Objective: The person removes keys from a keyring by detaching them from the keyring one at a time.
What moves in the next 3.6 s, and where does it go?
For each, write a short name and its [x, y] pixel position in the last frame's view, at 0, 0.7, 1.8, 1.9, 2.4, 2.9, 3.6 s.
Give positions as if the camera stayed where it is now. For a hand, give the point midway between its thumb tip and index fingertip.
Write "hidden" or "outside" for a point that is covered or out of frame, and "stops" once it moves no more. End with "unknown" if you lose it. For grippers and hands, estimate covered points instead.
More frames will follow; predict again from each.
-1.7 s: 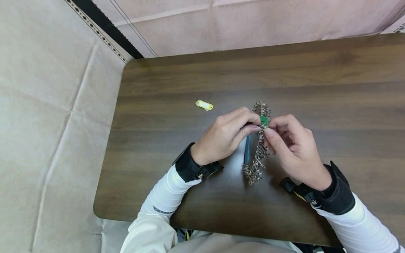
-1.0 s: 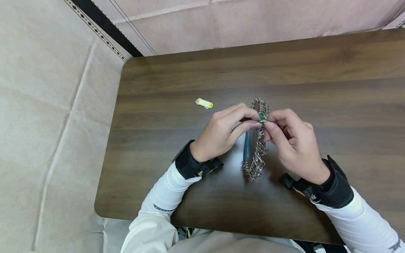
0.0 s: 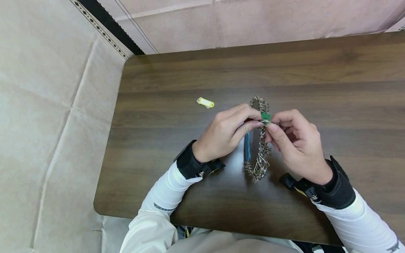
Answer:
key with green tag: [266, 117] [265, 116] [268, 121] [267, 122] [254, 113] [228, 103] [215, 99]
left hand: [260, 123] [261, 125] [260, 127] [260, 128] [241, 108] [223, 96] [211, 95]

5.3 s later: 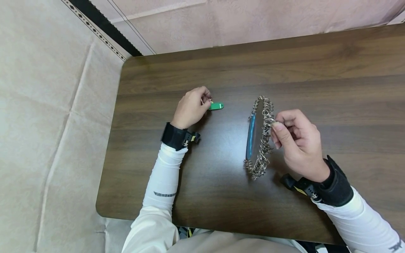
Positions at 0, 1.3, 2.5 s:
large metal keyring holder with blue handle and many small rings: [260, 138] [255, 142] [251, 140]
left hand: [209, 99] [262, 130] [256, 124]
right hand: [273, 125] [267, 128] [265, 124]

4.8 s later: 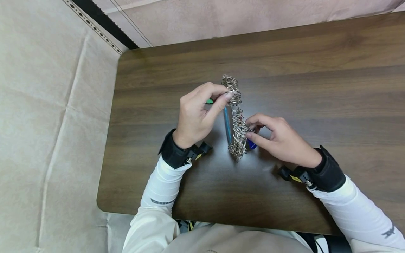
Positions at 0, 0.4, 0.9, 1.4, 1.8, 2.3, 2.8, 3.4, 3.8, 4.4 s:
large metal keyring holder with blue handle and many small rings: [235, 118] [232, 113] [237, 118] [236, 117] [242, 119] [243, 121] [253, 133] [253, 140] stops
left hand: [228, 94] [221, 88] [223, 89] [228, 91] [231, 93] [236, 95] [241, 101] [259, 114] [263, 115] [265, 119]
right hand: [245, 132] [251, 130] [261, 124] [255, 131] [262, 131] [259, 121] [265, 122] [264, 122] [268, 119] [272, 118]

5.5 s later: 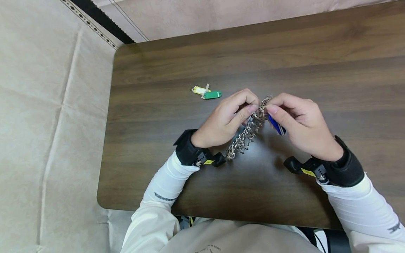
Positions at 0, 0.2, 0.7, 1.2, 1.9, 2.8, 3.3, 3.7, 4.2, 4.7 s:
left hand: [255, 109] [256, 112] [262, 119] [255, 114] [255, 112] [256, 111] [253, 109] [253, 107] [253, 110] [251, 105]

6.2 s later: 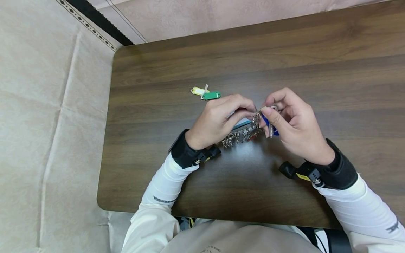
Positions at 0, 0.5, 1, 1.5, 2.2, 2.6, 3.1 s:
left hand: [253, 112] [257, 110] [253, 104] [256, 102] [252, 106] [252, 108] [253, 109]

